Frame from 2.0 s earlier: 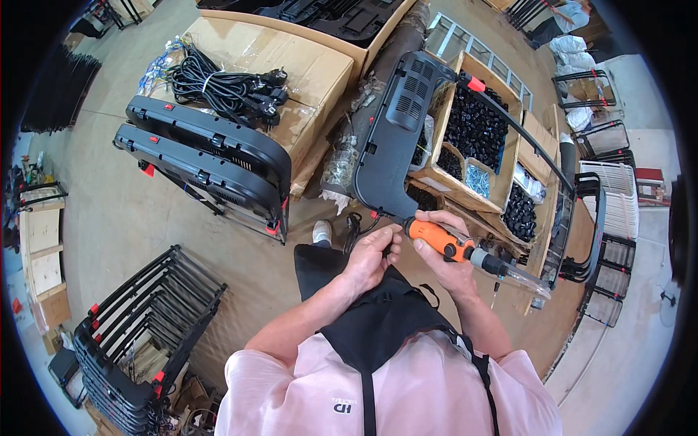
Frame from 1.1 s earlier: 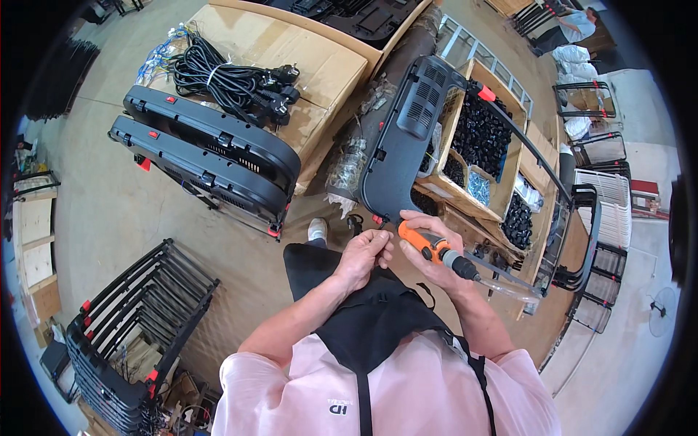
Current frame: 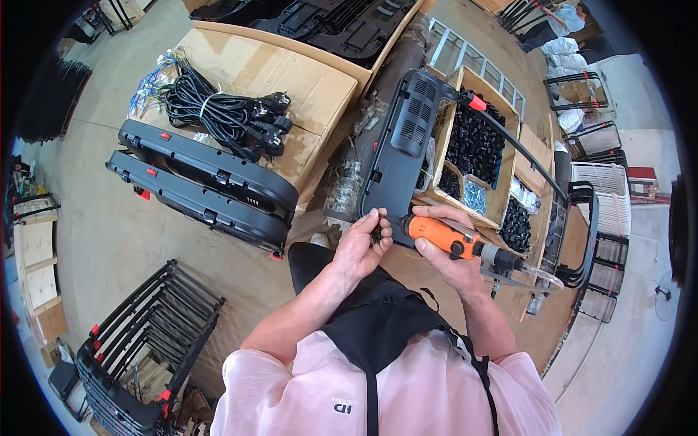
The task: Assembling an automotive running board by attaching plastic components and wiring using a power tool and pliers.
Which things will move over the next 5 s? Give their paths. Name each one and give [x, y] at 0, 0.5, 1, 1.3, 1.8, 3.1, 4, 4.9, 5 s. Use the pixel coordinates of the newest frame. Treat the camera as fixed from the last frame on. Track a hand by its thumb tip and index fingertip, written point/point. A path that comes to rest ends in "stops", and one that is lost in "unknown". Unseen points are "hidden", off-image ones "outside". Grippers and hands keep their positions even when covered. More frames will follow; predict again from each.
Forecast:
orange pneumatic screwdriver: [447, 238] [429, 208] [411, 203] [408, 206] [457, 192] [502, 94] [493, 88] [496, 74] [489, 69]
handful of black screws: [376, 233] [382, 238] [373, 251] [364, 247] [375, 211] [456, 140] [453, 135] [445, 107] [447, 109]
left hand: [371, 208]/[382, 212] [380, 216]/[394, 217] [383, 229]/[397, 231] [369, 223]/[380, 223] [370, 182]/[381, 188] [452, 124]/[460, 128] [452, 116]/[458, 120] [435, 89]/[446, 91] [437, 92]/[448, 93]
right hand: [419, 244]/[430, 211] [401, 213]/[411, 182] [387, 210]/[390, 187] [385, 212]/[387, 190] [430, 201]/[438, 168] [488, 93]/[490, 79] [481, 90]/[477, 81] [482, 75]/[481, 60] [475, 71]/[475, 56]

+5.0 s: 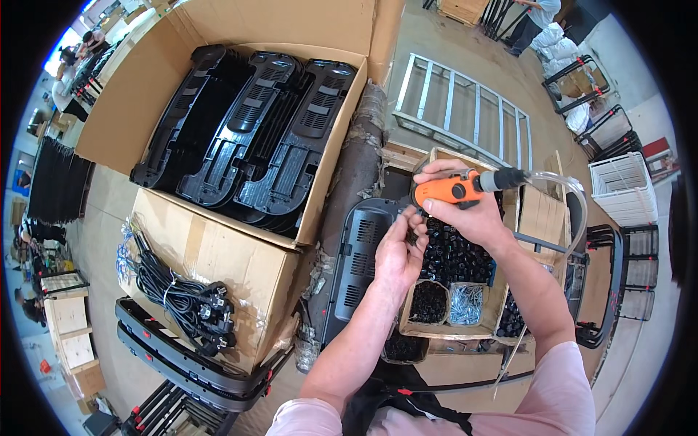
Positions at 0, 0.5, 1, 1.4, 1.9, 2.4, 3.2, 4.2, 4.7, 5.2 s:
orange pneumatic screwdriver: [450, 191] [426, 183] [423, 183] [435, 234] [399, 223] [371, 216] [368, 206] [540, 346] [498, 279] [487, 264]
handful of black screws: [411, 237] [411, 267] [397, 269] [382, 253] [380, 262] [394, 313] [364, 345] hidden hidden hidden
left hand: [397, 215]/[411, 212] [407, 244]/[420, 240] [385, 241]/[397, 243] [363, 229]/[375, 229] [364, 245]/[373, 245] [386, 290]/[401, 292] [359, 327]/[372, 327] [440, 300]/[435, 291] [416, 260]/[413, 249] [438, 297]/[438, 301]
right hand: [428, 205]/[429, 171] [406, 203]/[405, 181] [402, 203]/[401, 174] [412, 250]/[411, 206] [377, 240]/[376, 202] [354, 234]/[353, 209] [349, 230]/[349, 202] [530, 346]/[540, 327] [486, 278]/[493, 265] [449, 306]/[456, 296]

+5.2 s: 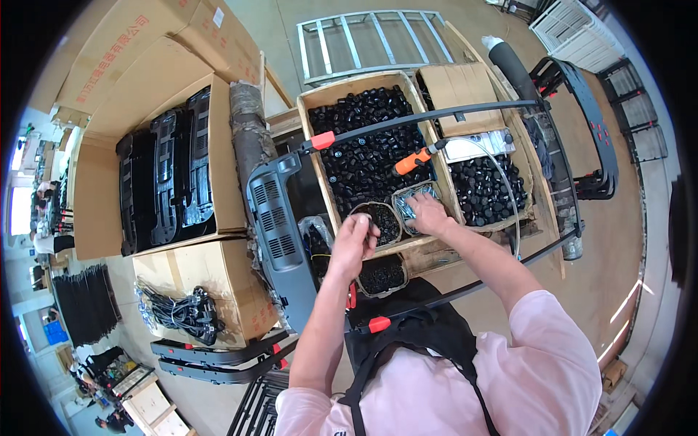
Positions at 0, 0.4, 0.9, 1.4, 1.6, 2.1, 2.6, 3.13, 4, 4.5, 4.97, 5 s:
small black plastic roller: hidden hidden hidden [365, 268] [368, 269] [360, 276] [333, 286] hidden hidden hidden hidden hidden
small black plastic roller: hidden hidden hidden hidden hidden hidden hidden hidden [305, 289] [312, 278] [304, 271] [302, 270]
silver metal pin: hidden hidden hidden [389, 239] [379, 261] [365, 251] hidden hidden hidden hidden hidden hidden
left hand: [361, 216]/[369, 219] [366, 255]/[371, 251] [365, 268]/[367, 263] [376, 273]/[372, 261] [378, 276]/[371, 262] [360, 282]/[370, 275] [329, 285]/[342, 287] [307, 323]/[315, 314] [301, 294]/[308, 282] [306, 281]/[317, 271] [298, 269]/[309, 266] [298, 268]/[308, 266]
right hand: [409, 219]/[412, 207] [405, 218]/[409, 205] [414, 203]/[412, 201] [397, 242]/[394, 239] [388, 262]/[386, 259] [371, 264]/[368, 261] [338, 295]/[328, 280] [298, 303]/[287, 293] [298, 278]/[296, 274] [306, 270]/[304, 264] [303, 269]/[297, 264] [302, 270]/[295, 264]

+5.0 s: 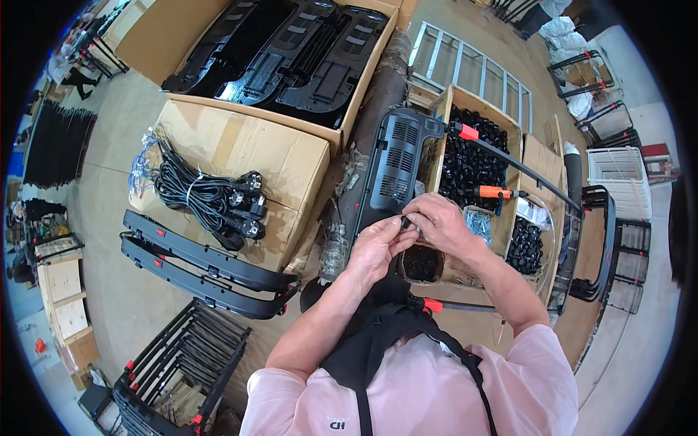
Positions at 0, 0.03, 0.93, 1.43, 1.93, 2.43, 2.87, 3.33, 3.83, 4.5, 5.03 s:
orange pneumatic screwdriver: [494, 192] [494, 192] [494, 192] [494, 192] [494, 192] [494, 192] [494, 192] [494, 192] [487, 190] [509, 200] [495, 212]
handful of black screws: hidden hidden hidden hidden hidden hidden hidden [434, 217] [450, 239] [428, 230] [419, 211]
left hand: [396, 217]/[406, 220] [395, 216]/[405, 220] [359, 253]/[370, 251] [345, 256]/[349, 251] [379, 260]/[384, 257] [429, 261]/[432, 262] [432, 220]/[435, 220] [430, 202]/[442, 204] [453, 224]/[458, 219] [427, 212]/[436, 214] [413, 188]/[424, 189]
right hand: [414, 219]/[410, 212] [413, 220]/[409, 211] [384, 151]/[385, 137] [383, 238]/[367, 233] [451, 219]/[447, 215] [436, 232]/[427, 224] [441, 229]/[437, 223] [465, 220]/[461, 210] [477, 187]/[480, 187] [493, 196]/[499, 183] [478, 213]/[486, 186]

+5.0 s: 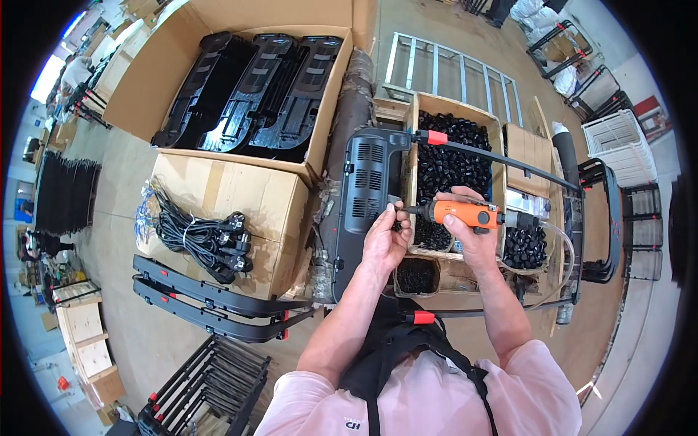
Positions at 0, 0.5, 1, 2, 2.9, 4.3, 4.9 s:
orange pneumatic screwdriver: [465, 214] [433, 188] [392, 142] [380, 138] [408, 178] [375, 147] [408, 268]
handful of black screws: [397, 226] [389, 217] [393, 244] [364, 225] [365, 213] hidden [358, 275]
left hand: [388, 205]/[398, 203] [377, 200]/[394, 198] [390, 220]/[403, 221] [352, 206]/[368, 202] [351, 197]/[363, 189] [367, 258]/[380, 256] [344, 255]/[357, 256]
right hand: [447, 219]/[454, 189] [411, 193]/[419, 164] [369, 152]/[375, 127] [360, 153]/[363, 128] [385, 191]/[391, 158] [354, 164]/[356, 144] [391, 279]/[394, 241]

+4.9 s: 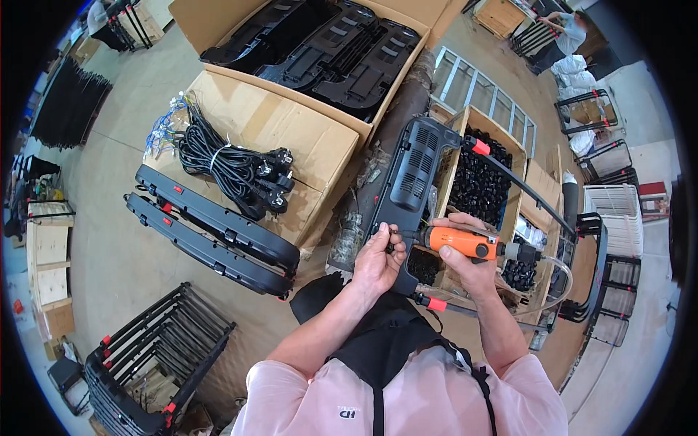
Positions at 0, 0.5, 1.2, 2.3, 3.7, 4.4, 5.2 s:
orange pneumatic screwdriver: [462, 243] [458, 249] [426, 226] [457, 247] [414, 254] [510, 317] [453, 298]
handful of black screws: [389, 247] [392, 260] [389, 283] hidden hidden [422, 245] hidden
left hand: [381, 224]/[393, 228] [382, 240]/[399, 241] [390, 257]/[402, 263] [381, 250]/[390, 253] [385, 252]/[396, 250] [417, 225]/[435, 230] [449, 299]/[425, 299]
right hand: [442, 251]/[452, 217] [435, 255]/[444, 223] [403, 234]/[406, 209] [436, 256]/[443, 223] [393, 260]/[394, 238] [497, 319]/[511, 296] [457, 295]/[452, 292]

